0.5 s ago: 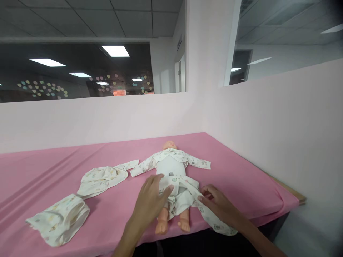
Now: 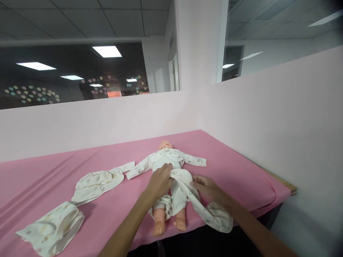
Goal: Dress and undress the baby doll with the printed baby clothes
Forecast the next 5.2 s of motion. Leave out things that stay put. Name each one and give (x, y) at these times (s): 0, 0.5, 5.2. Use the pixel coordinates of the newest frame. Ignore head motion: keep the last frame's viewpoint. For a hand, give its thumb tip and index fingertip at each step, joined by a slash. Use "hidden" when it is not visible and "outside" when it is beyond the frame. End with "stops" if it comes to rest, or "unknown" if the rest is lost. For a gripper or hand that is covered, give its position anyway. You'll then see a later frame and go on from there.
white bear-print baby pants: (184, 191) (184, 195) (186, 204)
left hand: (168, 178)/(171, 177) (176, 194)/(173, 183) unknown
right hand: (190, 182)/(189, 183) (174, 168)/(174, 178) (193, 190)/(188, 188)

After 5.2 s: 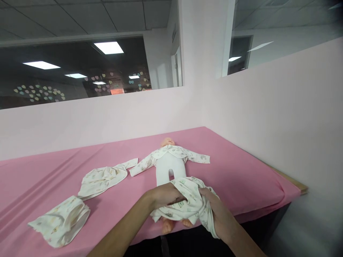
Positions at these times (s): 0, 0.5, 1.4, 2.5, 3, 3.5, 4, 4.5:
white bear-print baby pants: (189, 201) (189, 212) (186, 214) (199, 212) (203, 211) (207, 206) (208, 196) (205, 194)
right hand: (196, 188)/(190, 186) (190, 196)/(188, 197) (185, 206)/(191, 218) (198, 186)/(193, 190) (199, 188)/(202, 191) (208, 187)/(199, 189) (209, 186)/(208, 196) (208, 188)/(210, 200)

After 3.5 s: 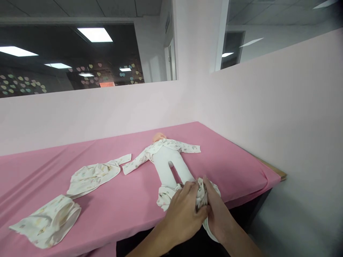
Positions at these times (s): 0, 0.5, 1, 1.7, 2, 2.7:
white bear-print baby pants: (199, 196) (200, 187) (198, 186) (184, 187) (184, 189) (176, 185)
left hand: (205, 208)/(205, 191) (194, 200)/(200, 200) (189, 188)/(191, 190) (168, 188)/(169, 190) (163, 197)/(163, 197) (156, 164)/(155, 173)
right hand: (201, 179)/(192, 182) (201, 178)/(200, 187) (200, 180)/(202, 191) (200, 194)/(195, 189) (203, 174)/(201, 174) (161, 171)/(165, 173)

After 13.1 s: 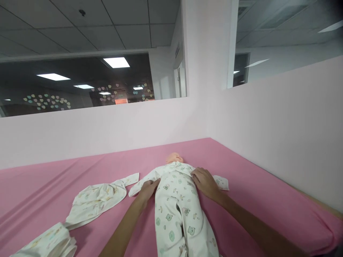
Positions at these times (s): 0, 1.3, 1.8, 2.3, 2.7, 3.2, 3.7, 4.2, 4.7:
white bear-print baby pants: (180, 213) (171, 211) stops
white bear-print baby shirt: (176, 169) (177, 173) (177, 179) (178, 180) (177, 181) (175, 177) (176, 177) (177, 180) (177, 182)
left hand: (162, 178)/(158, 187) (160, 185)/(155, 195) (155, 195)/(155, 197) (151, 200)/(153, 201) (153, 195)/(157, 194) (171, 198)/(172, 203) (170, 183)/(175, 189) (174, 175)/(176, 174) (173, 166)/(175, 164)
right hand: (196, 176)/(192, 177) (198, 179)/(196, 180) (203, 193)/(203, 195) unknown

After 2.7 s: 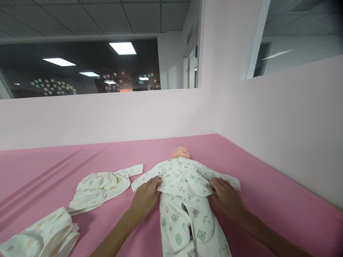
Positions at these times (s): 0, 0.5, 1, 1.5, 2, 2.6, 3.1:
left hand: (157, 189)/(162, 187) (178, 194)/(179, 200) (179, 179)/(184, 186) (182, 170)/(183, 168) (180, 160)/(181, 157) (177, 161)/(180, 161) (175, 160)/(174, 165)
right hand: (213, 191)/(214, 195) (192, 191)/(194, 199) (188, 164)/(190, 171) (186, 158)/(186, 162) (184, 156)/(183, 159) (183, 158)/(182, 162) (191, 154)/(190, 157)

